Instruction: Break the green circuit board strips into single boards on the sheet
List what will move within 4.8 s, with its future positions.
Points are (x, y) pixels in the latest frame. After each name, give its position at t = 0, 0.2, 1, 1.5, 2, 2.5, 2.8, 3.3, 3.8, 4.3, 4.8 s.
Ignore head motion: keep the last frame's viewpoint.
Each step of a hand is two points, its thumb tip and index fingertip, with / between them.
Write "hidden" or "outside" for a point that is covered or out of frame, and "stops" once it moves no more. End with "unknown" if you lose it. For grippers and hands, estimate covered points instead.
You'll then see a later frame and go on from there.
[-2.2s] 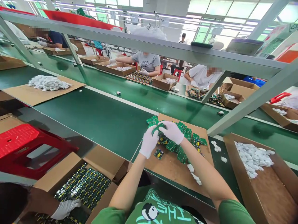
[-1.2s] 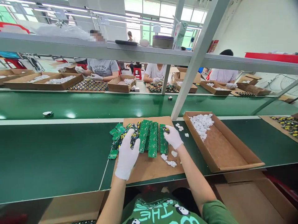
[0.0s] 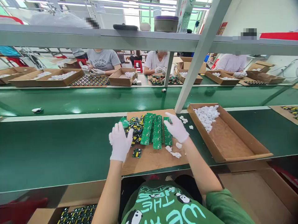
green circuit board strip: (157, 132) (157, 132) (163, 133) (134, 144) (117, 148) (123, 135) (124, 129) (124, 124) (123, 120) hidden hidden
left hand: (130, 130)/(120, 122) (156, 146)/(154, 131) (157, 146)/(164, 136) (125, 147)/(135, 148) (116, 145)/(120, 148) (124, 136)/(121, 133) (126, 131)/(120, 129) (122, 129)/(121, 121) (121, 124)/(121, 119) (125, 123)/(120, 116) (159, 137)/(157, 129)
right hand: (164, 122)/(164, 114) (174, 133)/(173, 127) (171, 119)/(164, 124) (134, 130)/(130, 129) (125, 126)/(122, 123) (129, 132)/(124, 128) (132, 124)/(127, 119) (129, 124)/(121, 117) (127, 117)/(124, 116) (142, 111)/(140, 107) (168, 129)/(169, 126)

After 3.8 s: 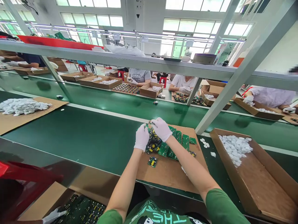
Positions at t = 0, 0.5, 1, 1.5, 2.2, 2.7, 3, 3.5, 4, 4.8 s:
green circuit board strip: (185, 143) (185, 143) (185, 143) (188, 148) (193, 153) (185, 154) (187, 152) (189, 147) (194, 149) (196, 148)
left hand: (146, 128)/(147, 125) (151, 129)/(147, 122) (180, 152)/(179, 143) (187, 158)/(189, 150) (187, 157)/(187, 158) (181, 154)/(182, 154) (184, 154)/(184, 154) (186, 149)/(181, 140) (188, 152)/(188, 151) (190, 148)/(191, 143)
right hand: (153, 124)/(151, 123) (168, 123)/(166, 118) (188, 147)/(189, 145) (185, 136)/(185, 137) (196, 143)/(192, 141) (195, 140)/(189, 138) (191, 147)/(186, 141) (191, 149)/(187, 144) (196, 146)/(193, 142) (197, 147)/(196, 143)

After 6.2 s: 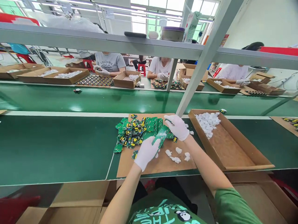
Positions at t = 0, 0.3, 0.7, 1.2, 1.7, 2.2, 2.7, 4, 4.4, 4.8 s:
green circuit board strip: (160, 137) (171, 137) (174, 132) (175, 132) (174, 131) (175, 126) (175, 127) (174, 125) stops
left hand: (158, 139)/(157, 145) (165, 140)/(163, 145) (169, 137)/(168, 142) (169, 136)/(166, 129) (169, 132)/(166, 125) (170, 124)/(167, 121) (171, 129)/(171, 128) (169, 127)/(170, 125) (168, 125)/(169, 122) (168, 125)/(169, 121)
right hand: (166, 121)/(163, 117) (173, 126)/(167, 126) (177, 130)/(175, 127) (176, 133)/(174, 131) (176, 129)/(176, 126) (172, 132)/(170, 127) (177, 127)/(177, 125) (175, 123)/(174, 120) (174, 122)/(176, 119) (175, 122)/(177, 120)

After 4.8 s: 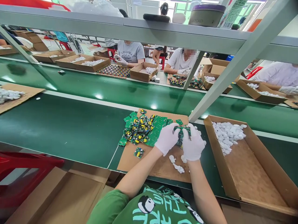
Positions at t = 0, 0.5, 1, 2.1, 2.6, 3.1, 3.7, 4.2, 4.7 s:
green circuit board strip: hidden hidden hidden (164, 128) (160, 131) (172, 131) (169, 135) (166, 137) (169, 138)
left hand: (177, 129)/(179, 125) (177, 129)/(178, 125) (178, 129)/(178, 125) (165, 139)/(162, 129) (156, 148)/(159, 138) unknown
right hand: (185, 128)/(188, 125) (186, 129)/(188, 124) (187, 129)/(189, 124) (183, 130)/(184, 124) (162, 116)/(164, 117) (183, 116)/(180, 111) (179, 125)/(177, 121) (182, 127)/(182, 121) (175, 135)/(172, 130)

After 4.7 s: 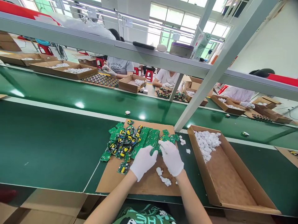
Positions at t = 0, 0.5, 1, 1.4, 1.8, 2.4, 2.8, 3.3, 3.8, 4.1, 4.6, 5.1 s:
green circuit board strip: (156, 149) (160, 152) (167, 146) hidden hidden hidden hidden hidden hidden hidden hidden hidden
green circuit board strip: hidden (150, 141) (150, 141) (150, 141) (151, 142) (156, 145) (155, 149) (157, 149) (148, 147) (153, 146) (149, 143) hidden
left hand: (155, 151)/(153, 155) (157, 158)/(162, 147) (161, 149)/(162, 141) (164, 157)/(162, 142) (153, 163)/(147, 148) (152, 149)/(151, 152) (150, 153)/(147, 159) (153, 150)/(151, 155) (149, 143)/(149, 146) (154, 147)/(150, 140) (152, 144)/(147, 137) (153, 149)/(149, 140)
right hand: (162, 145)/(159, 140) (165, 151)/(162, 141) (173, 141)/(172, 138) (169, 135)/(167, 133) (155, 131)/(156, 131) (165, 128)/(161, 125) (167, 134)/(165, 131) (162, 141)/(160, 136) (165, 136)/(162, 132) (158, 145)/(156, 140) (170, 134)/(169, 130) (158, 130)/(161, 130)

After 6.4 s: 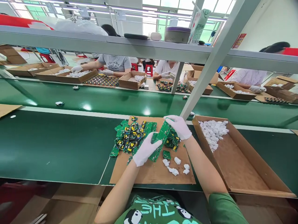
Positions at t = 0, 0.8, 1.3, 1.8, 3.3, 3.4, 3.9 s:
green circuit board strip: (160, 141) (154, 147) (152, 146) (151, 147) (146, 138) (152, 136) (159, 139)
left hand: (162, 140)/(160, 135) (157, 142)/(155, 140) (156, 138)/(154, 136) (154, 139)/(152, 137) (151, 138)/(148, 134) (156, 138)/(150, 132) (162, 139)/(155, 132)
right hand: (166, 119)/(163, 119) (157, 133)/(154, 132) (162, 137)/(162, 134) (162, 147)/(161, 139) (168, 135)/(169, 134) (171, 135)/(172, 134) (167, 139)/(166, 135)

